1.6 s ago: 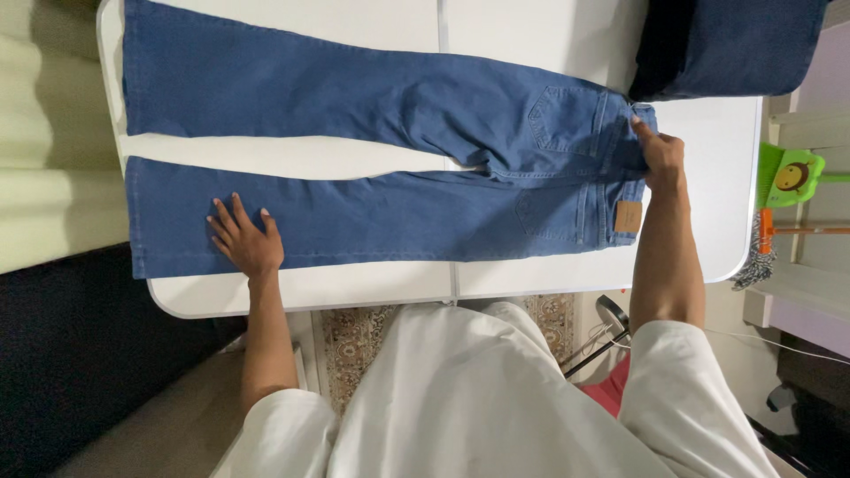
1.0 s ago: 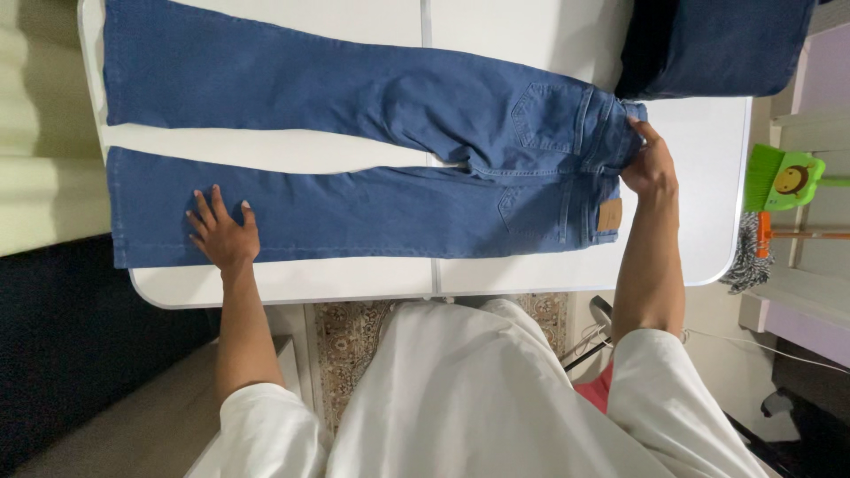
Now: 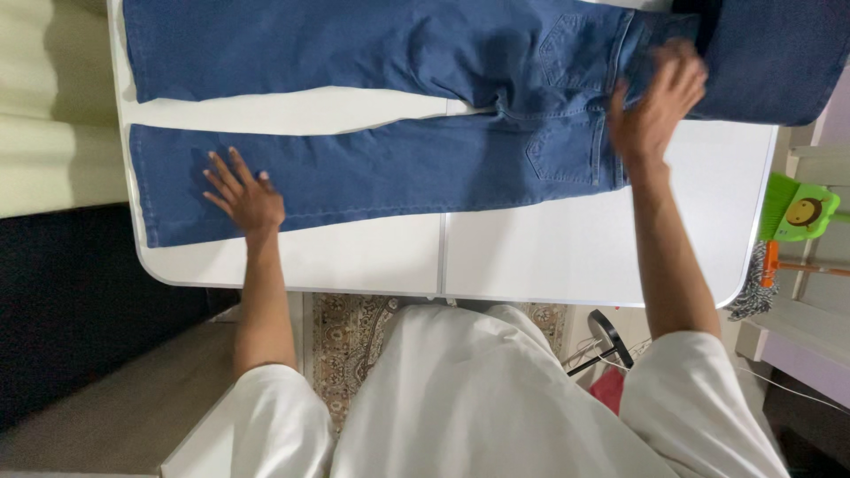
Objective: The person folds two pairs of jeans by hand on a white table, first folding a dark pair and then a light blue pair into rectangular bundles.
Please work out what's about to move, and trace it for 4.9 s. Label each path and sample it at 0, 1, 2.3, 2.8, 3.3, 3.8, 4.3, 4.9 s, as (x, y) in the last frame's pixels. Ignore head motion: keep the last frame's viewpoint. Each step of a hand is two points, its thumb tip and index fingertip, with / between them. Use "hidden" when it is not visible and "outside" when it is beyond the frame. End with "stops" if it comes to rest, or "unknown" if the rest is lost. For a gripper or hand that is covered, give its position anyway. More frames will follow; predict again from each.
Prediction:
light blue jeans: (425, 139) (425, 139) (425, 139) (408, 138) (397, 117) (398, 114) (405, 68) (409, 52)
left hand: (267, 168)/(234, 146) (519, 175)/(520, 135) (280, 176)/(241, 150) (210, 206)/(179, 229) (303, 173)/(290, 186) (214, 134)/(218, 143) (168, 36)/(152, 50) (212, 21)/outside
right hand: (633, 81)/(653, 50) (526, 159)/(538, 123) (536, 173)/(578, 143) (594, 170)/(602, 189) (569, 171)/(601, 176) (574, 136)/(584, 122) (614, 62)/(617, 66) (590, 28)/(605, 32)

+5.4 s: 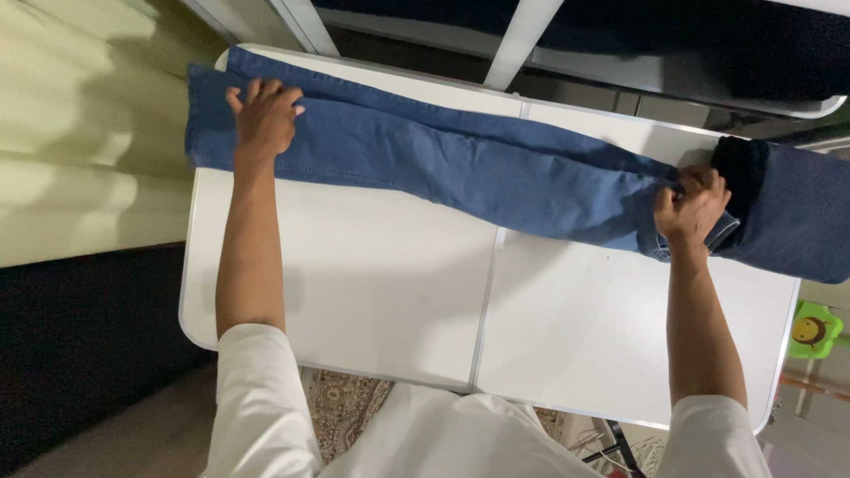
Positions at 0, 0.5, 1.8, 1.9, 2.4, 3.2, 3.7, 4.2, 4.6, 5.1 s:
light blue jeans: (458, 159) (458, 167) (457, 308) (451, 312) (452, 322) (457, 315) (452, 317) (452, 310) (438, 309) (448, 300)
left hand: (296, 112)/(302, 100) (425, 147)/(417, 112) (425, 333)/(417, 300) (431, 336)/(420, 305) (490, 352)/(486, 345) (496, 321)/(489, 321) (492, 321)/(477, 312) (463, 332)/(443, 304) (395, 351)/(372, 319) (389, 338)/(367, 304)
right hand: (669, 193)/(677, 187) (564, 193)/(585, 159) (561, 376)/(582, 345) (569, 381)/(593, 352) (634, 389)/(651, 375) (655, 363)/(664, 358) (654, 365)/(688, 370) (641, 373)/(676, 360) (564, 383)/(588, 351) (496, 369)/(518, 334)

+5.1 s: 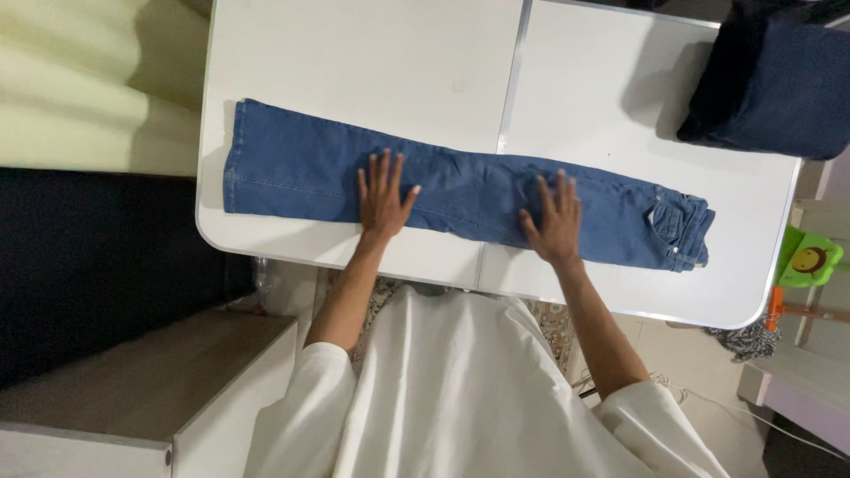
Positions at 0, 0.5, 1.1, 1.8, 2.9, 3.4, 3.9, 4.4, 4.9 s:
light blue jeans: (458, 195) (458, 195) (458, 195) (458, 195) (484, 189) (487, 191) (478, 182) (460, 182) (452, 168)
left hand: (419, 187)/(397, 153) (455, 192)/(450, 149) (401, 176)/(389, 138) (522, 200)/(516, 162) (547, 157)/(545, 153) (558, 182)/(552, 153) (491, 199)/(476, 161) (419, 205)/(393, 175) (403, 220)/(371, 199)
right hand: (521, 213)/(543, 177) (500, 195)/(526, 160) (592, 216)/(618, 186) (618, 212)/(645, 183) (687, 178)/(689, 175) (643, 196)/(670, 166) (608, 213)/(634, 179) (574, 194)/(597, 156) (546, 157)/(559, 112)

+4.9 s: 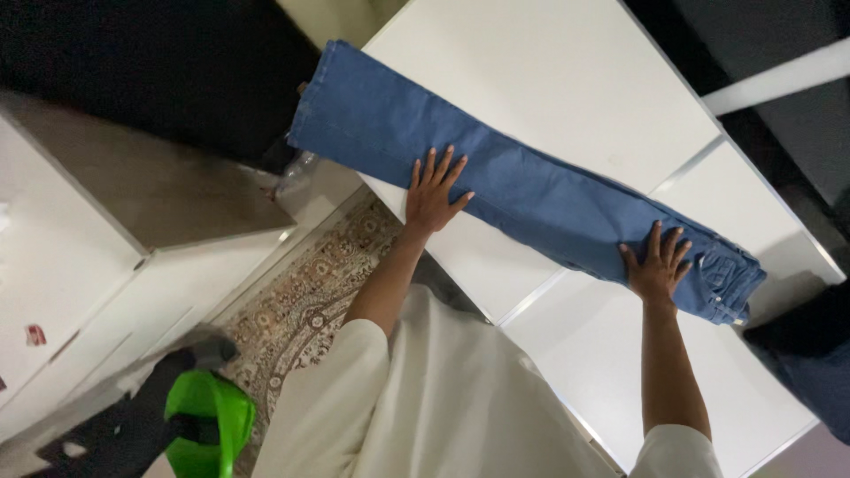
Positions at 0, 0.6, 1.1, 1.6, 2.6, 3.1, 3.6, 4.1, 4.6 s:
light blue jeans: (525, 193) (521, 189) (514, 181) (515, 190) (556, 191) (553, 197) (552, 198) (556, 201) (536, 192)
left hand: (472, 195)/(463, 156) (375, 177)/(319, 169) (292, 156)/(298, 154) (306, 144)/(298, 135) (401, 192)/(399, 189) (406, 210)/(405, 198) (391, 170)/(361, 144) (389, 158)/(370, 158) (402, 161)/(389, 131)
right hand: (619, 246)/(659, 222) (620, 219)/(656, 193) (516, 206)/(546, 174) (396, 183)/(404, 149) (440, 141)/(436, 117) (422, 132)/(442, 123) (425, 148)/(453, 116) (403, 166)/(410, 128) (406, 173)/(399, 140)

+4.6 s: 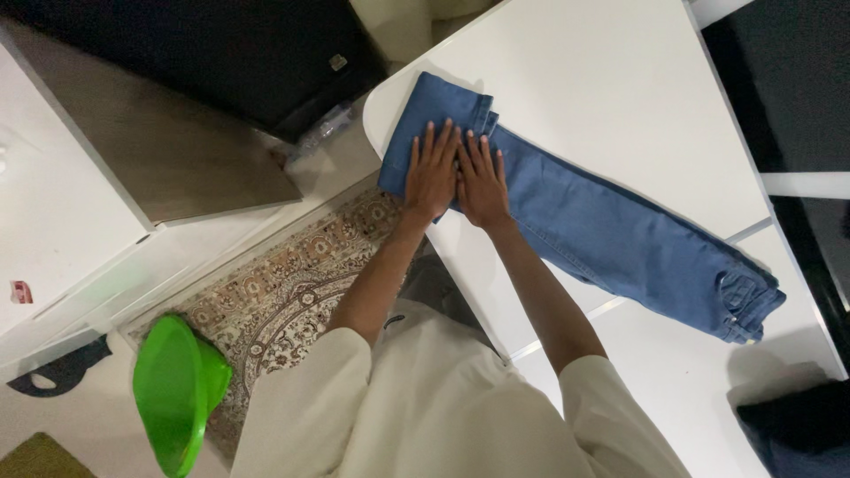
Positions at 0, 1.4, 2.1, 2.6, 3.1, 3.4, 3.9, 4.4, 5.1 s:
light blue jeans: (578, 219) (557, 170) (565, 180) (566, 182) (572, 186) (568, 183) (568, 183) (560, 177) (569, 180)
left hand: (459, 163)/(452, 129) (378, 119)/(355, 110) (442, 136)/(434, 118) (467, 143)/(462, 130) (433, 135)/(417, 94) (438, 132)/(415, 86) (434, 99)/(396, 51) (391, 122)/(374, 120) (465, 174)/(458, 145)
right hand: (459, 176)/(461, 140) (454, 140)/(471, 103) (463, 177)/(475, 141) (462, 176)/(474, 143) (446, 179)/(453, 146) (448, 181)/(455, 149) (448, 183)/(461, 147) (444, 185)/(464, 143) (513, 135)/(475, 131)

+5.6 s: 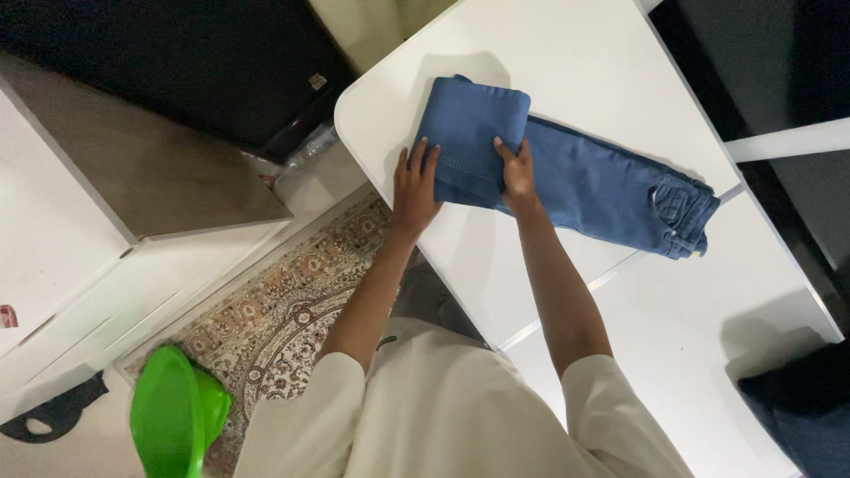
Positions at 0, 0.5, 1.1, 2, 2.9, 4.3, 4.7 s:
light blue jeans: (564, 173) (565, 175) (559, 180) (554, 175) (549, 165) (573, 160) (580, 164)
left hand: (446, 189)/(435, 144) (448, 209)/(417, 130) (467, 163)/(434, 122) (429, 144)/(416, 150) (449, 124)/(422, 79) (536, 168)/(520, 158) (577, 188)/(568, 167)
right hand: (496, 138)/(506, 128) (489, 151)/(525, 137) (479, 171)/(511, 136) (484, 172)/(512, 140) (468, 162)/(503, 124) (478, 191)/(491, 171) (474, 194)/(496, 182)

